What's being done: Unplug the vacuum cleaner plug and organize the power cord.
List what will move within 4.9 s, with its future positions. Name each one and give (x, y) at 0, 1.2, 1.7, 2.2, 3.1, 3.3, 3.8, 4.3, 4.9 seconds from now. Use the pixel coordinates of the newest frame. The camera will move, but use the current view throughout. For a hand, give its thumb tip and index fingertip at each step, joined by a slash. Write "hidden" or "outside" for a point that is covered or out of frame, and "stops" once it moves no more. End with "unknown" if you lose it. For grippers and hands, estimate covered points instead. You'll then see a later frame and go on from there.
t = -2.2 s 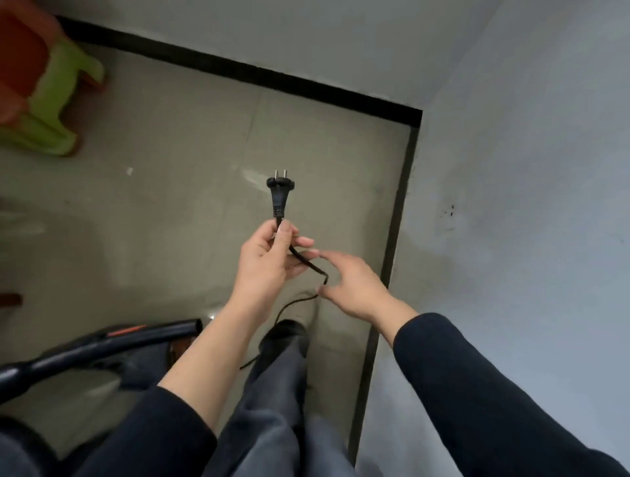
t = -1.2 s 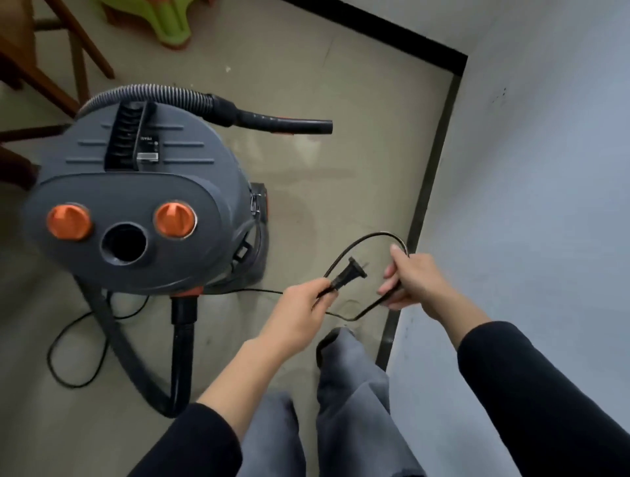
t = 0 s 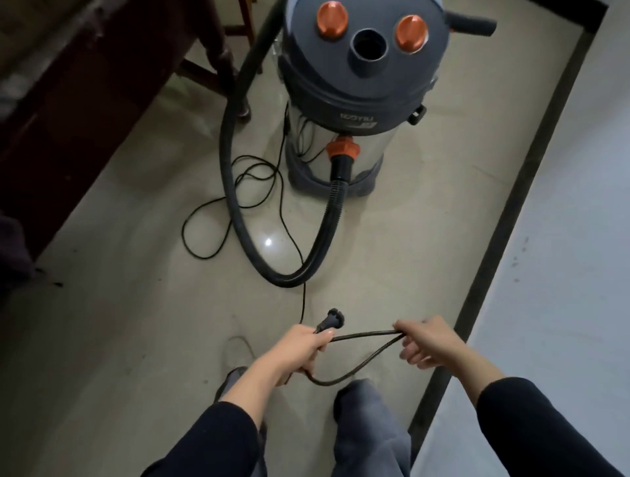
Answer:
black power cord with plug: (335, 339) (88, 249) (158, 209) (165, 230) (204, 217) (206, 218) (202, 213) (180, 182) (170, 43)
gray vacuum cleaner with orange knobs: (354, 74) (354, 74) (354, 74) (354, 74) (354, 74) (354, 74) (354, 74) (354, 74) (341, 5)
black ribbed vacuum hose: (236, 211) (236, 211) (236, 211) (221, 182) (235, 189) (240, 190) (256, 180) (250, 154) (250, 154)
left hand: (331, 331)/(319, 346) (64, 237)/(72, 265) (155, 211)/(158, 216) (146, 235)/(152, 231) (216, 213)/(216, 216) (230, 205)/(225, 211) (222, 212)/(219, 211) (181, 186)/(183, 186) (177, 47)/(181, 56)
right hand: (396, 330)/(405, 344) (174, 230)/(157, 241) (194, 201)/(182, 206) (311, 254)/(316, 237) (226, 210)/(235, 206) (233, 210)/(237, 207) (256, 206)/(262, 200) (261, 200)/(270, 197) outside

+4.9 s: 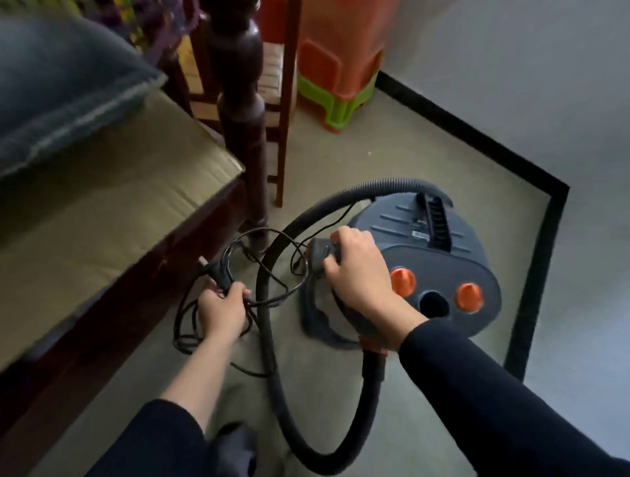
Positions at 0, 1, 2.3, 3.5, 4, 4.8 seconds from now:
black power cord with plug: (236, 280) (274, 233) (371, 219) (270, 320) (169, 444) outside
gray vacuum cleaner with orange knobs: (408, 270) (428, 285) (553, 392) (526, 434) outside outside
left hand: (243, 286)/(244, 291) (271, 220)/(267, 221) (383, 206)/(380, 195) (285, 297)/(271, 307) (173, 427)/(169, 425) outside
right hand: (330, 251)/(333, 242) (434, 273)/(437, 270) (364, 289)/(372, 252) (498, 407)/(510, 385) (499, 441)/(516, 390) (410, 468)/(430, 414)

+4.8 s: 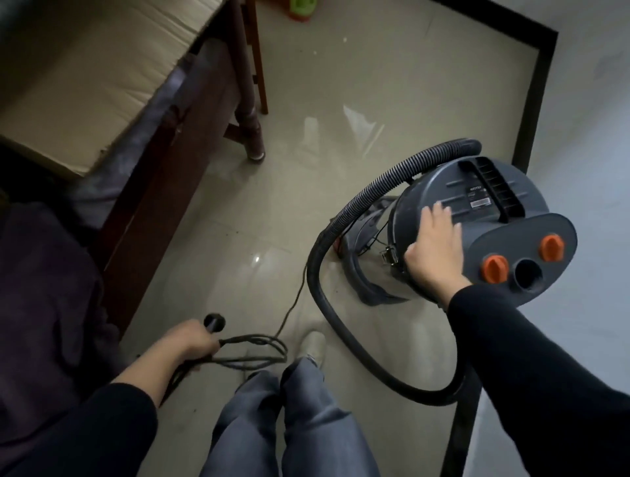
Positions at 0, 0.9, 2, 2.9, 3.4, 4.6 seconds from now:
black power cord with plug: (231, 349) (309, 126) (363, 197) (277, 203) (351, 125) (407, 171)
gray vacuum cleaner with orange knobs: (463, 236) (477, 143) (476, 139) (485, 141) (507, 116) (531, 149)
black ribbed vacuum hose: (320, 251) (343, 244) (373, 279) (357, 268) (366, 257) (377, 266)
left hand: (216, 343)/(204, 349) (337, 90)/(337, 92) (374, 193)/(369, 187) (301, 184)/(292, 180) (392, 97)/(379, 99) (446, 156)/(465, 134)
right hand: (419, 243)/(431, 203) (395, 177)/(390, 158) (418, 183)/(412, 173) (408, 185)/(409, 170) (444, 160)/(433, 153) (465, 192)/(455, 165)

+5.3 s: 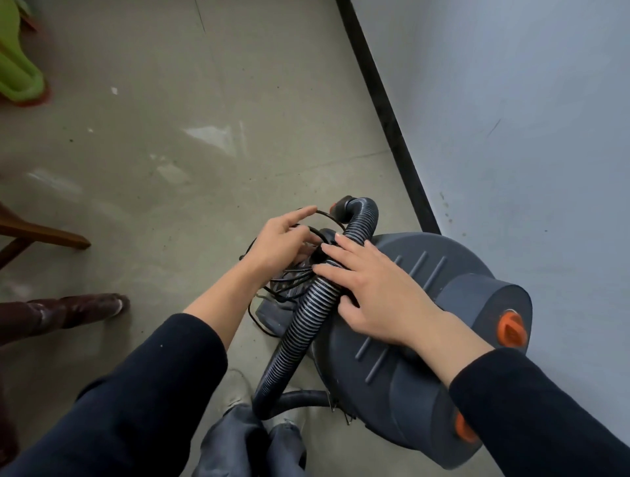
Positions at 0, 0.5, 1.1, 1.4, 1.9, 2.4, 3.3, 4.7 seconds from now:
black power cord with plug: (290, 275) (290, 242) stops
gray vacuum cleaner with orange knobs: (413, 339) (412, 337) (419, 350) (454, 427) outside outside outside outside
black ribbed vacuum hose: (310, 315) (292, 326) (305, 330) (336, 390) outside outside outside outside
left hand: (306, 233)/(317, 206) (336, 264)/(341, 236) (378, 287)/(356, 238) (432, 363)/(396, 293) outside/(504, 460) outside outside outside
right hand: (340, 295)/(313, 262) (406, 299)/(401, 278) (435, 344)/(447, 330) (469, 422)/(482, 403) outside outside outside outside

